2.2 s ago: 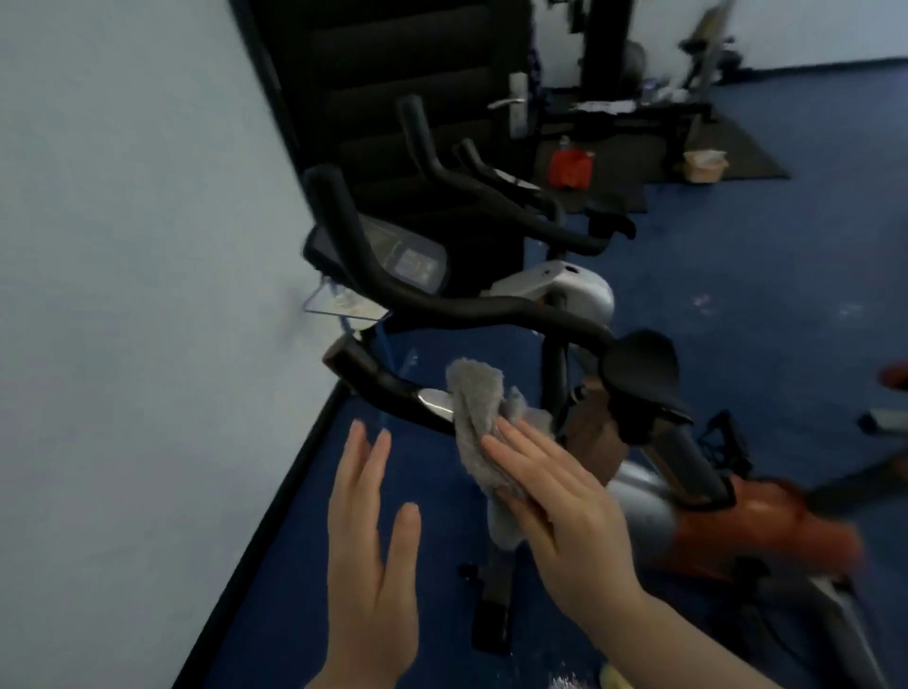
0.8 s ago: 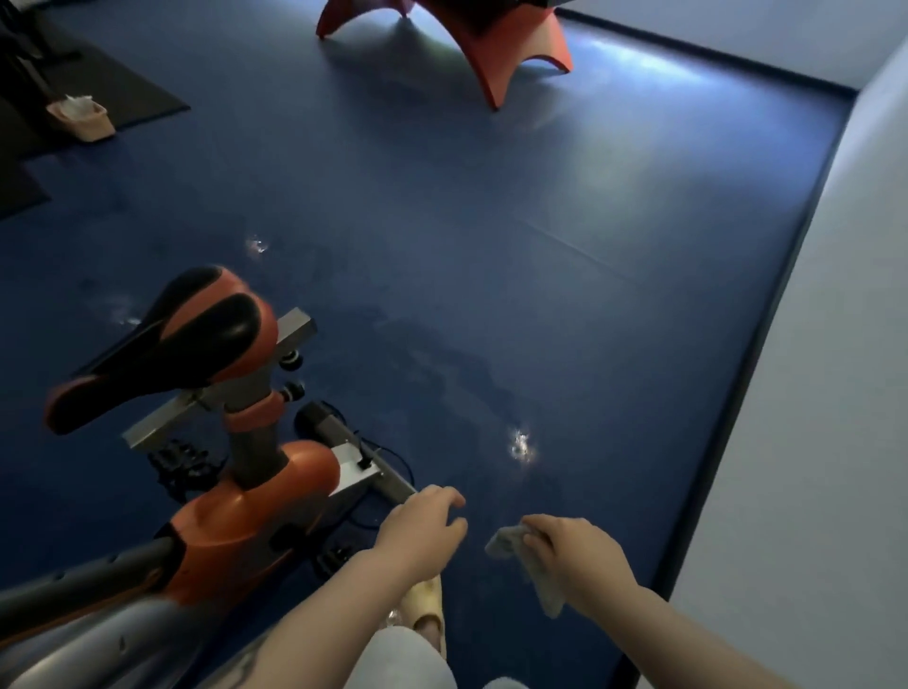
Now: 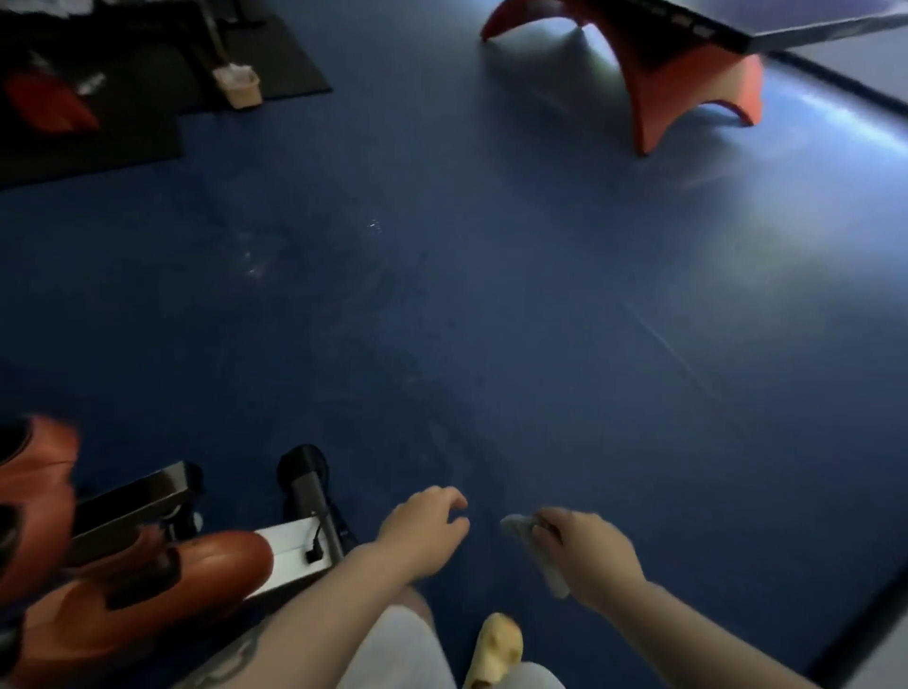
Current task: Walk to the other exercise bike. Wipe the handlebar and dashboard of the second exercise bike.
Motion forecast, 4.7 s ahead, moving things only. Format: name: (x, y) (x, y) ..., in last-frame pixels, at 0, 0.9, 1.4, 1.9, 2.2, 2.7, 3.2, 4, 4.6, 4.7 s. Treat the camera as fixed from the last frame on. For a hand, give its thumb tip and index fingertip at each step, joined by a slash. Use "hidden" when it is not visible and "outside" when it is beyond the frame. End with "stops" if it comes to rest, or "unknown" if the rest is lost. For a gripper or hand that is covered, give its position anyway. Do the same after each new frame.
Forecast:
gray cleaning cloth: (538, 551) (368, 282) (232, 223) (91, 226) outside outside outside outside outside outside
left hand: (467, 515)/(467, 497) (301, 283)/(298, 285) (218, 261)/(213, 269) (66, 264)/(64, 277) outside outside outside outside outside outside
right hand: (537, 515)/(546, 537) (346, 261)/(360, 275) (205, 212)/(216, 228) (63, 216)/(77, 230) outside outside outside outside outside outside

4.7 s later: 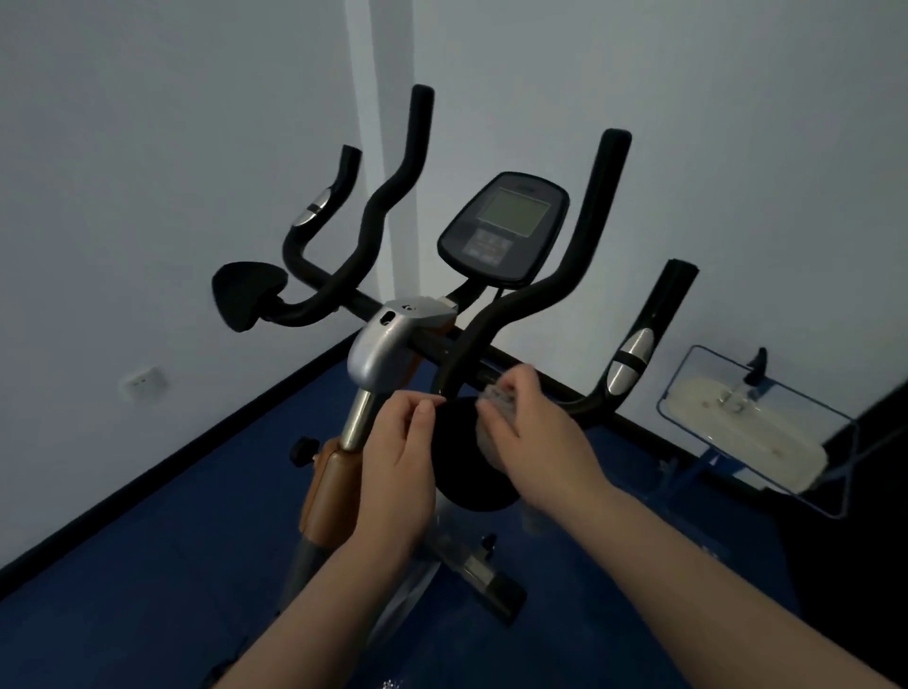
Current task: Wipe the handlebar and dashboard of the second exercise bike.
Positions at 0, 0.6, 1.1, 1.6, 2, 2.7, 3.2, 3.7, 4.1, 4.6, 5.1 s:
gray cleaning cloth: (494, 426) (499, 479) (479, 435) (488, 454) (480, 429) (520, 434) (577, 416) (498, 385) (581, 444) (653, 289) (641, 278)
left hand: (425, 401)/(451, 408) (428, 403)/(449, 404) (426, 414)/(434, 428) (424, 425)/(431, 430) (421, 441)/(427, 426) (419, 421)/(436, 415) (494, 387)/(499, 380) (476, 391)/(481, 383) (489, 391)/(496, 385) (562, 363)/(567, 359) (560, 365)/(567, 367)
right hand: (475, 401)/(495, 398) (480, 364)/(482, 384) (436, 382)/(450, 386) (435, 377)/(458, 409) (465, 420)/(476, 390) (437, 511)/(434, 505) (568, 416)/(548, 409) (495, 390)/(504, 371) (583, 422)/(547, 402) (634, 312)/(637, 326) (616, 322)/(617, 340)

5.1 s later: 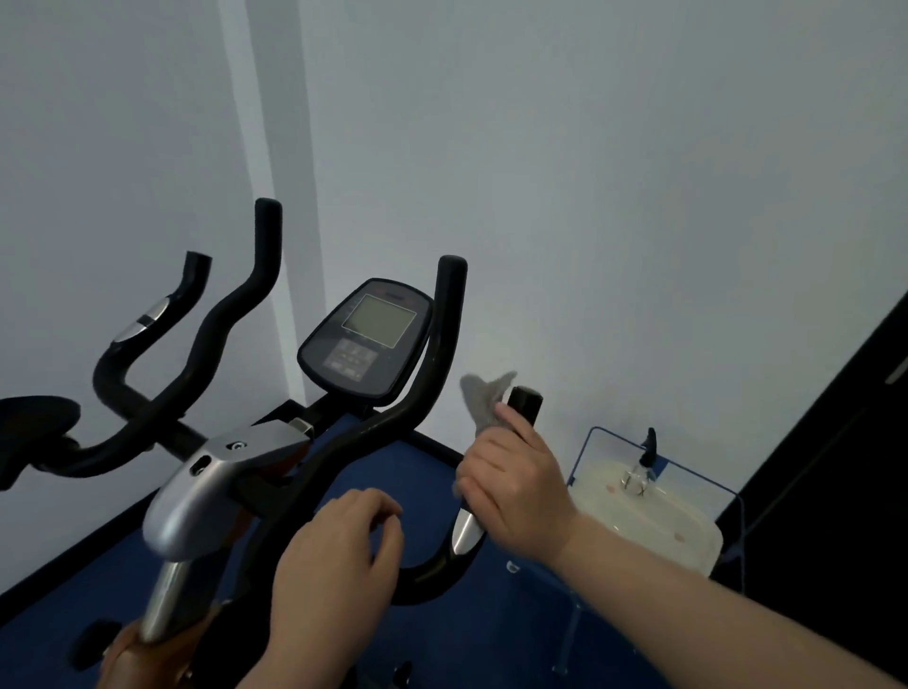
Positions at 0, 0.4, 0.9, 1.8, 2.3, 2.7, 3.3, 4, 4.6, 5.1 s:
gray cleaning cloth: (487, 405) (507, 423) (504, 409) (502, 441) (456, 500) (368, 592) (359, 592) (287, 485) (292, 488) (273, 529)
left hand: (398, 519)/(405, 522) (401, 519)/(408, 524) (401, 523)/(407, 529) (399, 518)/(405, 523) (282, 570)/(295, 557) (236, 577)/(245, 568) (226, 584)/(234, 577) (181, 607)/(206, 588) (188, 602)/(217, 583) (201, 594)/(211, 565)
right hand: (462, 458)/(469, 474) (527, 350)/(504, 378) (556, 360)/(530, 360) (507, 430)/(540, 398) (425, 561)/(439, 532) (332, 576)/(344, 544) (331, 580)/(340, 537) (300, 496)/(260, 481) (279, 474)/(256, 457) (264, 537)/(227, 528)

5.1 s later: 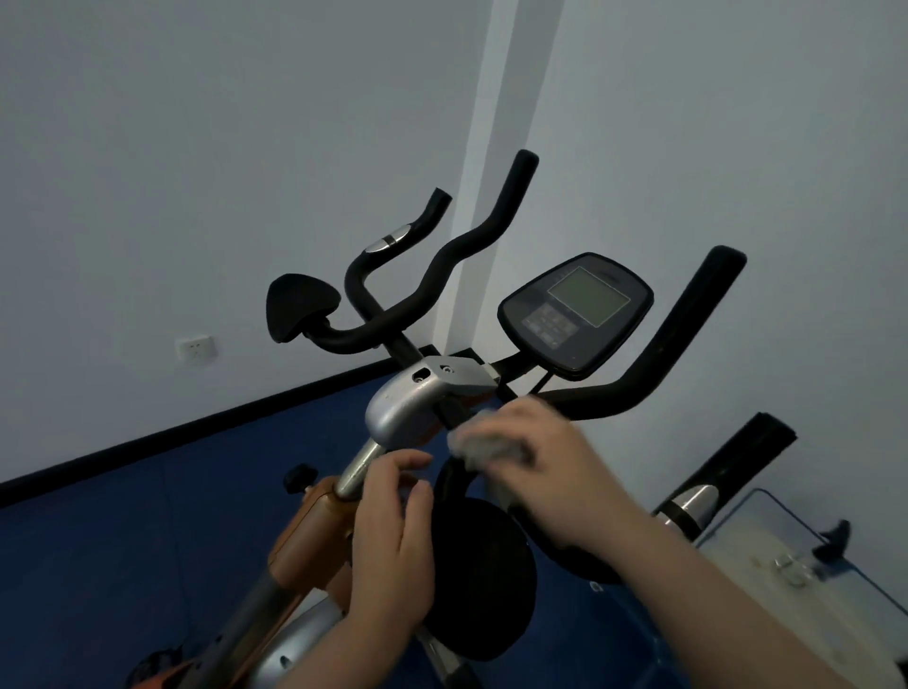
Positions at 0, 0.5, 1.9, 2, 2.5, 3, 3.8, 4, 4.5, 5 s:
gray cleaning cloth: (492, 453) (542, 398) (620, 392) (617, 398) (633, 408) (624, 379) (612, 375) (591, 400) (712, 342) (726, 349)
left hand: (421, 480)/(433, 460) (498, 372)/(510, 357) (533, 403)/(547, 392) (535, 402)/(546, 391) (533, 403)/(546, 398) (504, 404)/(525, 395) (503, 409)/(519, 397) (529, 395)/(544, 385) (618, 360)/(597, 402) (616, 358)/(600, 403)
right hand: (482, 457)/(459, 436) (545, 413)/(521, 385) (589, 380)/(599, 372) (604, 367)/(607, 372) (630, 369)/(632, 356) (630, 341)/(637, 346) (618, 350)/(622, 343) (587, 386)/(589, 378) (685, 339)/(719, 332) (701, 339)/(733, 334)

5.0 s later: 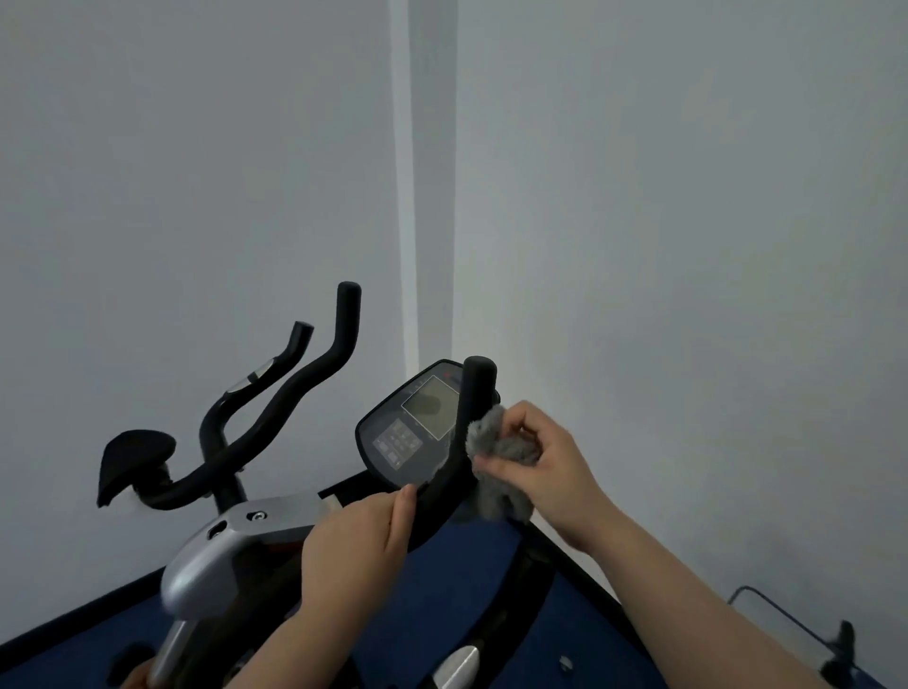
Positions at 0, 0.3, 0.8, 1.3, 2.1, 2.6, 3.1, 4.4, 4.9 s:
gray cleaning cloth: (499, 462) (496, 461) (487, 439) (478, 426) (450, 481) (354, 529) (254, 584) (254, 540) (228, 566)
left hand: (406, 483)/(386, 541) (405, 485)/(383, 542) (411, 492)/(386, 545) (409, 496)/(382, 544) (335, 552)/(356, 511) (217, 630)/(243, 596) (160, 668)/(179, 640) (180, 660)/(186, 648) (179, 660)/(178, 654)
right hand: (473, 454)/(504, 444) (463, 433)/(503, 447) (469, 433)/(503, 418) (451, 421)/(468, 392) (449, 440)/(439, 437) (355, 493)/(356, 480) (213, 609)/(227, 585) (217, 522)/(209, 500) (197, 572)/(155, 542)

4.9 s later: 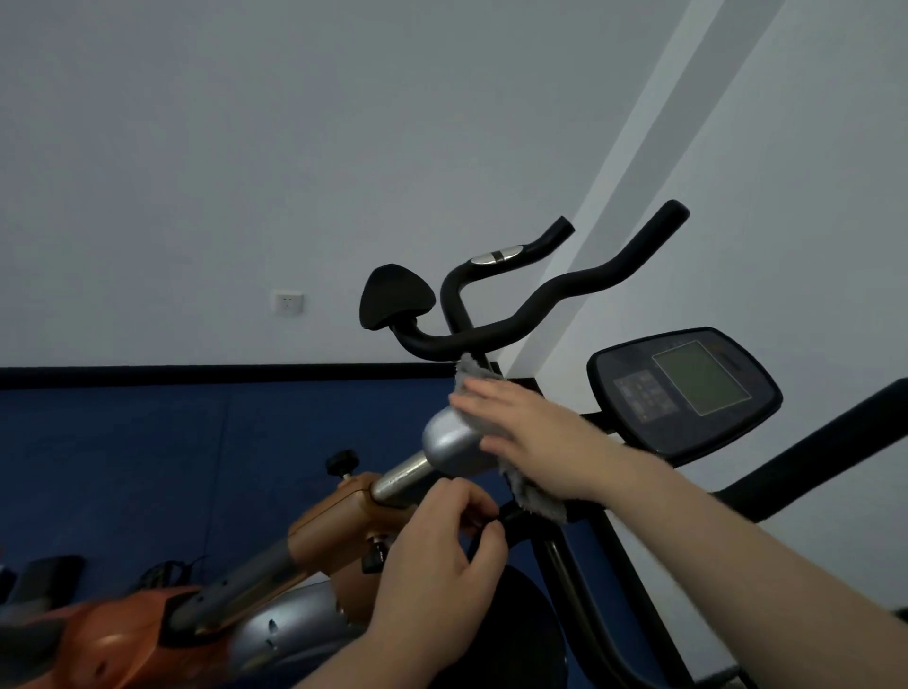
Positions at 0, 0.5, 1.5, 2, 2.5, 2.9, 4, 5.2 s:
gray cleaning cloth: (508, 448) (510, 435) (645, 396) (645, 362) (671, 397) (643, 398) (675, 407) (656, 411)
left hand: (501, 524)/(499, 518) (473, 435)/(483, 426) (533, 393)/(537, 394) (532, 397)/(535, 399) (530, 403)/(537, 400) (530, 400)/(535, 398) stops
right hand: (476, 439)/(443, 392) (515, 399)/(541, 379) (588, 425)/(601, 381) (587, 362)/(628, 325) (664, 383)/(741, 369) (619, 455)/(647, 379) (676, 400)/(758, 386) (635, 432)/(695, 389)

